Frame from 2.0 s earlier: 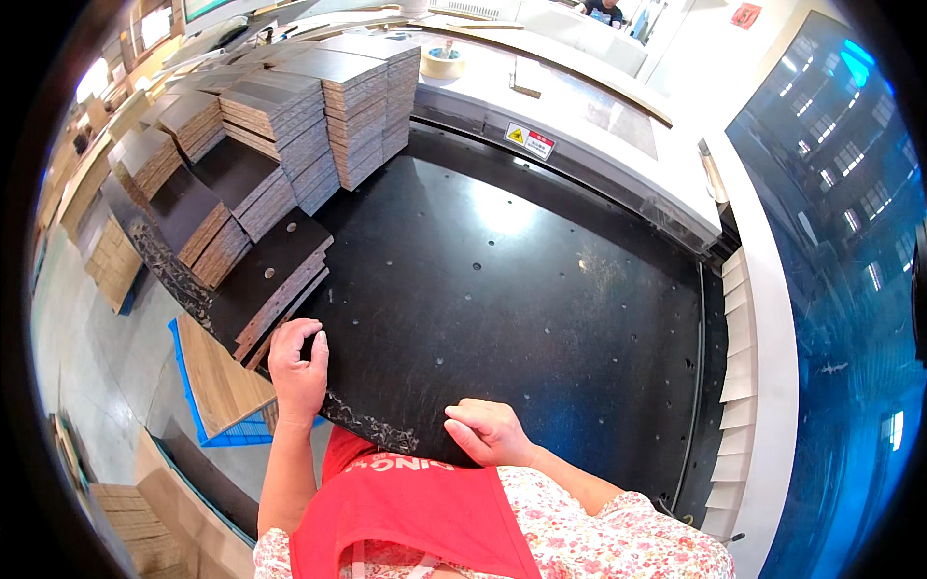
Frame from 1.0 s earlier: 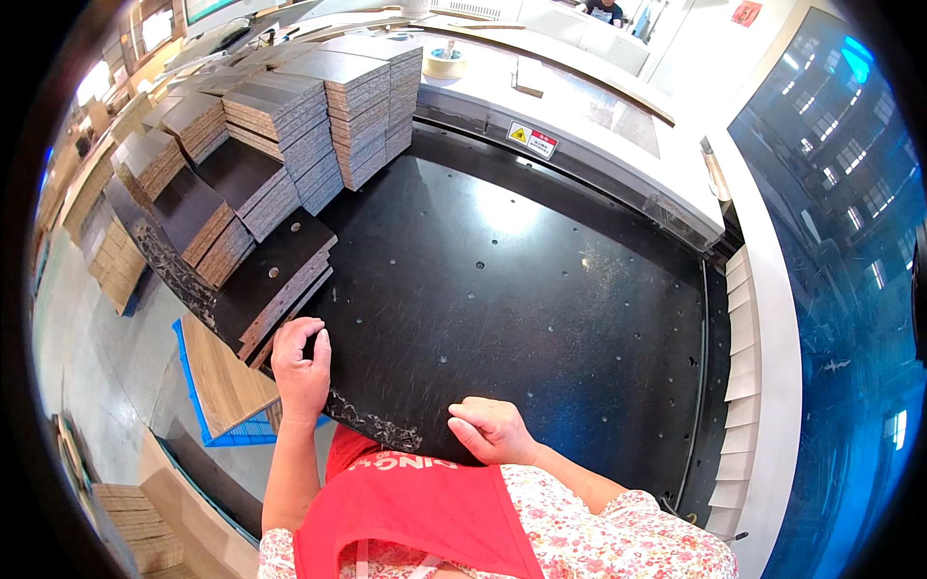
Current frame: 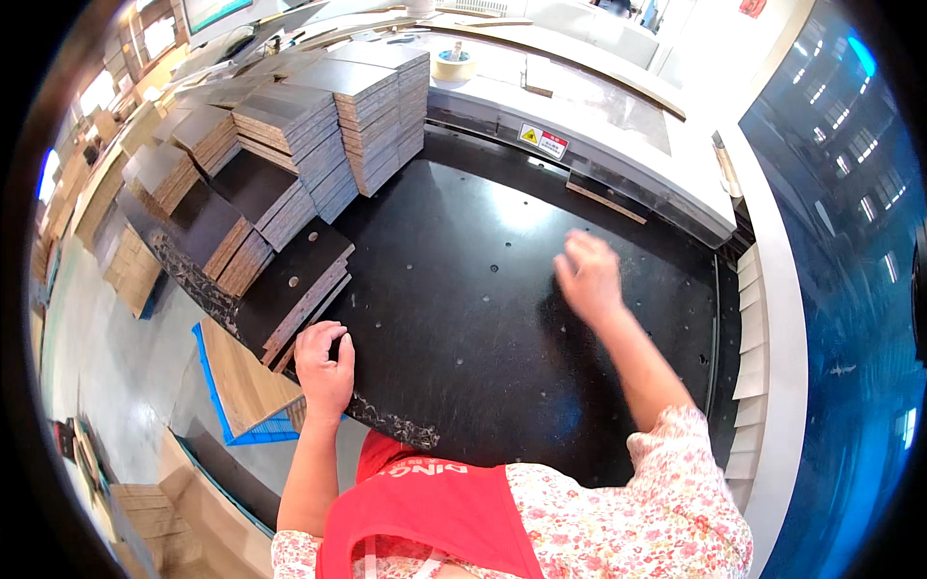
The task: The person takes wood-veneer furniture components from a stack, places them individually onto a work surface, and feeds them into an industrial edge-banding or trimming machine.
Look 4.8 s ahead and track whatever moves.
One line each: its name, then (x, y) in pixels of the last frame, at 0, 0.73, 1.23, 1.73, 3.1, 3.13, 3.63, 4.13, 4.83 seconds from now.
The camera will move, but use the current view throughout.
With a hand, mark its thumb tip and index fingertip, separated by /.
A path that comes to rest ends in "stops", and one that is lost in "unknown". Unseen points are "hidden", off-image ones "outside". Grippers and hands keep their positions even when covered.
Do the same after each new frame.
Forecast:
dark veneer panel with two round holes: (608, 197) (582, 221) (619, 189) (639, 204) (369, 247) (353, 254) (308, 274) stops
small dark veneer panel with edge hole: (204, 223) (204, 223) (204, 223) (204, 223) (204, 223) (204, 223) (204, 223) (394, 184) (615, 317)
left hand: (344, 340)/(341, 332) (338, 337)/(337, 334) (340, 334)/(338, 333) (341, 335)/(339, 333) (362, 335)/(357, 332) (362, 334)/(356, 329) (365, 329)/(353, 312) (358, 330)/(353, 322) (342, 333)/(341, 325)
right hand: (559, 263)/(568, 254) (593, 240)/(595, 217) (610, 194)/(603, 178) (634, 212)/(629, 184) (393, 222)/(389, 201) (366, 228)/(363, 209) (221, 259)/(224, 204) (466, 201)/(409, 195) (595, 382)/(582, 382)

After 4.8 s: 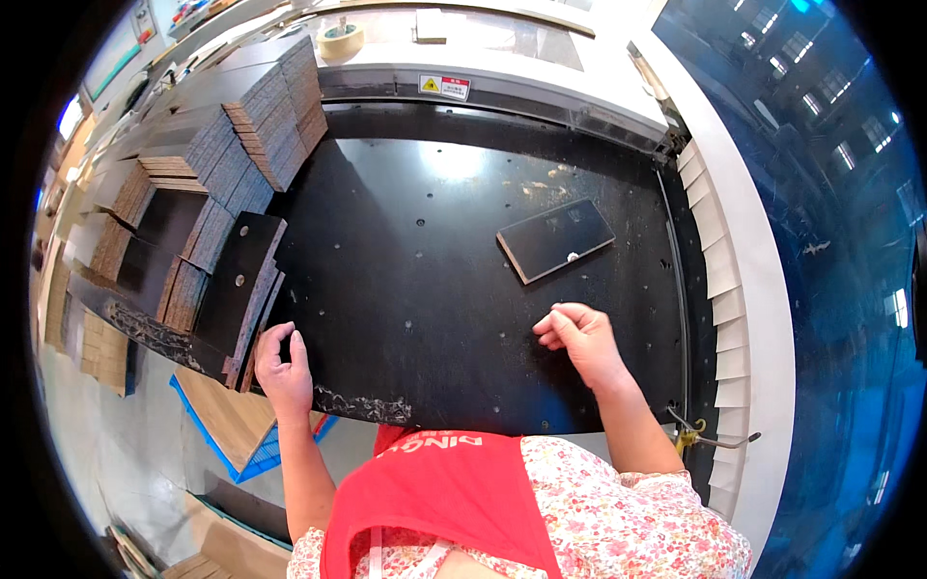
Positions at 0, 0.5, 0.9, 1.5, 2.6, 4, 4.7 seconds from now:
small dark veneer panel with edge hole: (555, 240) (544, 244) (502, 216) (507, 50) stops
small plain dark veneer panel: (144, 275) (144, 275) (144, 275) (144, 275) (116, 281) (565, 249) (598, 186)
left hand: (293, 335)/(289, 328) (297, 337)/(292, 330) (310, 339)/(303, 333) (315, 336)/(309, 331) (314, 328)/(310, 325) (295, 333)/(292, 329) (287, 338)/(286, 333)
right hand: (553, 311)/(540, 314) (595, 255)/(571, 211) (540, 242)/(531, 192) (500, 71)/(523, 64) (157, 281)/(138, 270) (600, 292)/(590, 279) (585, 207)/(589, 206)

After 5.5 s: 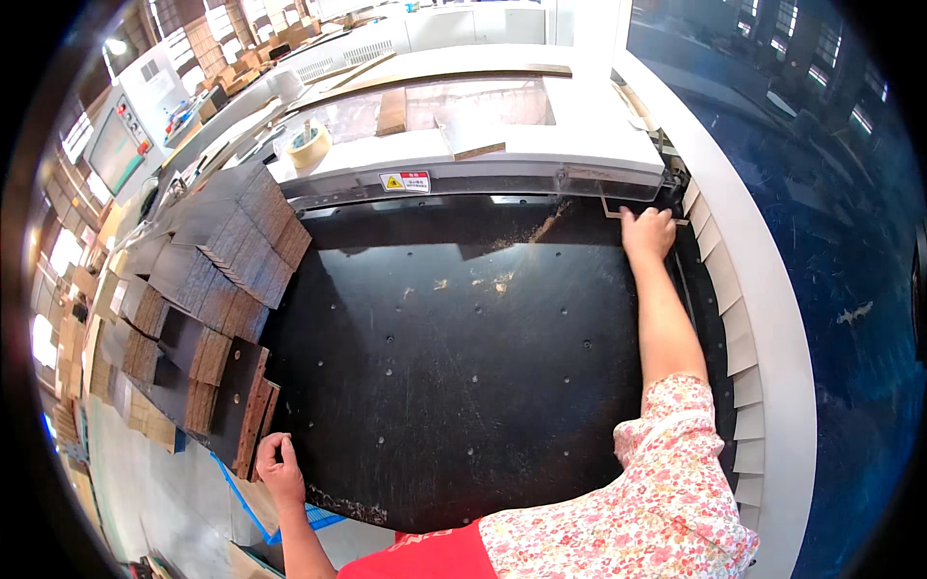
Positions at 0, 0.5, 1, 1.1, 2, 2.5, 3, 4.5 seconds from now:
left hand: (283, 441)/(286, 441) (289, 442)/(290, 442) (296, 442)/(294, 441) (297, 440)/(295, 439) (302, 440)/(300, 441) (248, 444)/(238, 441) (209, 365)/(195, 339) (201, 381)/(191, 355)
right hand: (622, 212)/(651, 215) (607, 213)/(635, 226) (610, 212)/(640, 222) (614, 212)/(643, 221) (550, 238)/(553, 225) (372, 208)/(372, 201) (281, 125)/(288, 103) (279, 177)/(276, 162)

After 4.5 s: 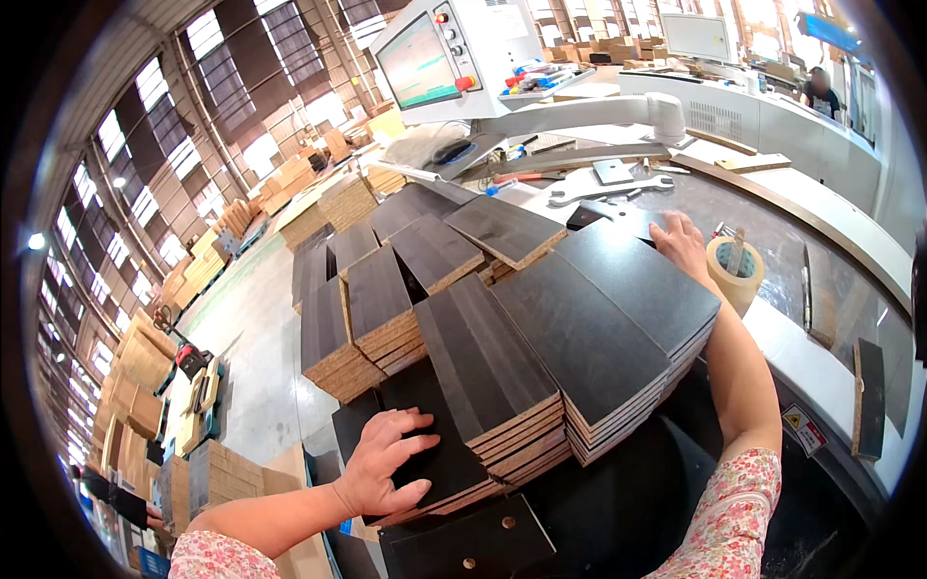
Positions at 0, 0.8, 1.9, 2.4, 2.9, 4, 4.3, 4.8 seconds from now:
small dark veneer panel with edge hole: (868, 398) (868, 398) (868, 398) (868, 398) (868, 398) (880, 398) (883, 375) (869, 376)
small dark drilled veneer panel: (618, 220) (635, 198) hidden hidden hidden hidden hidden hidden
left hand: (428, 485)/(432, 443) (428, 483)/(433, 441) (433, 466)/(436, 429) stops
right hand: (648, 252)/(650, 227) (667, 236)/(672, 190) (846, 417)/(876, 412) (856, 429)/(885, 422) (839, 409)/(869, 409) (876, 433)/(892, 438) (879, 405)/(894, 413) (841, 401)/(872, 395)

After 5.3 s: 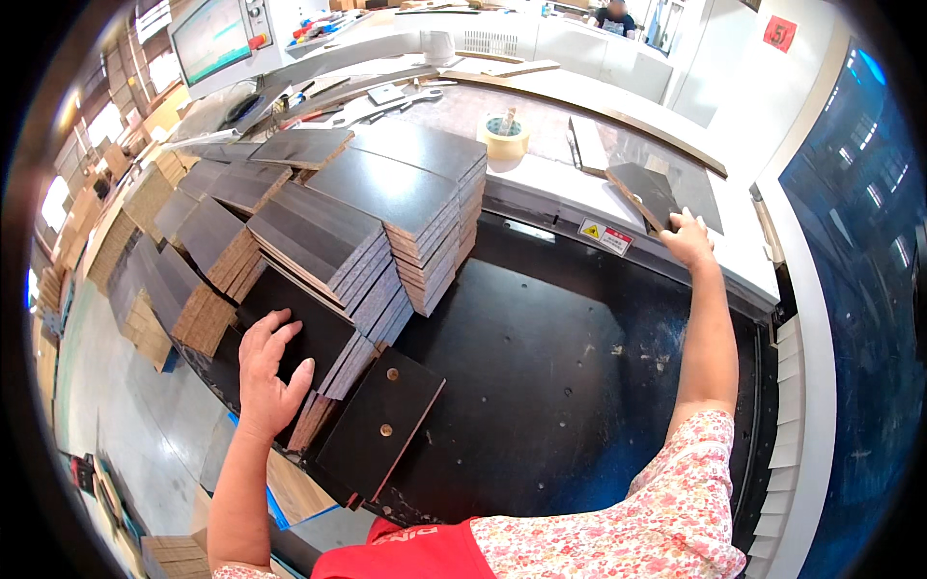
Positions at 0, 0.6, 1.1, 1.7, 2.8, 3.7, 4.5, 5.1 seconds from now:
small dark veneer panel with edge hole: (640, 197) (664, 206) (660, 208) (668, 206) (718, 161) (653, 189) (663, 199) (663, 199)
right hand: (663, 234)/(670, 217) (619, 190)/(621, 187) (622, 208)/(619, 200) (666, 245)/(669, 236) (696, 190)/(716, 174) (649, 229)/(658, 202) (581, 169)/(594, 170) (637, 152)/(624, 156)

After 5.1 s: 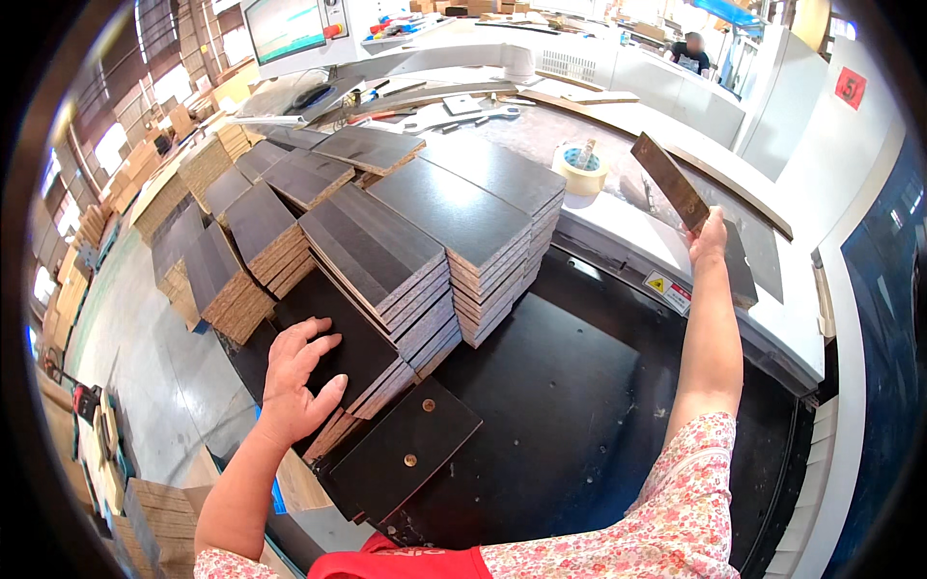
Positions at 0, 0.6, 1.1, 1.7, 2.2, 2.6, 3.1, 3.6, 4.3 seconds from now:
left hand: (340, 384)/(333, 342) (341, 384)/(335, 344) (350, 383)/(342, 342) (353, 379)/(343, 340) (367, 364)/(357, 330) (369, 358)/(359, 322) (346, 355)/(340, 334) (486, 553)/(486, 544) (474, 506)/(458, 489)
right hand: (710, 204)/(696, 206) (699, 208)/(695, 219) (686, 216)/(688, 217) (654, 234)/(661, 235) (615, 328)/(621, 312) (558, 489)/(562, 483) (544, 494)/(551, 487) (517, 507)/(519, 499) (497, 526)/(495, 521)

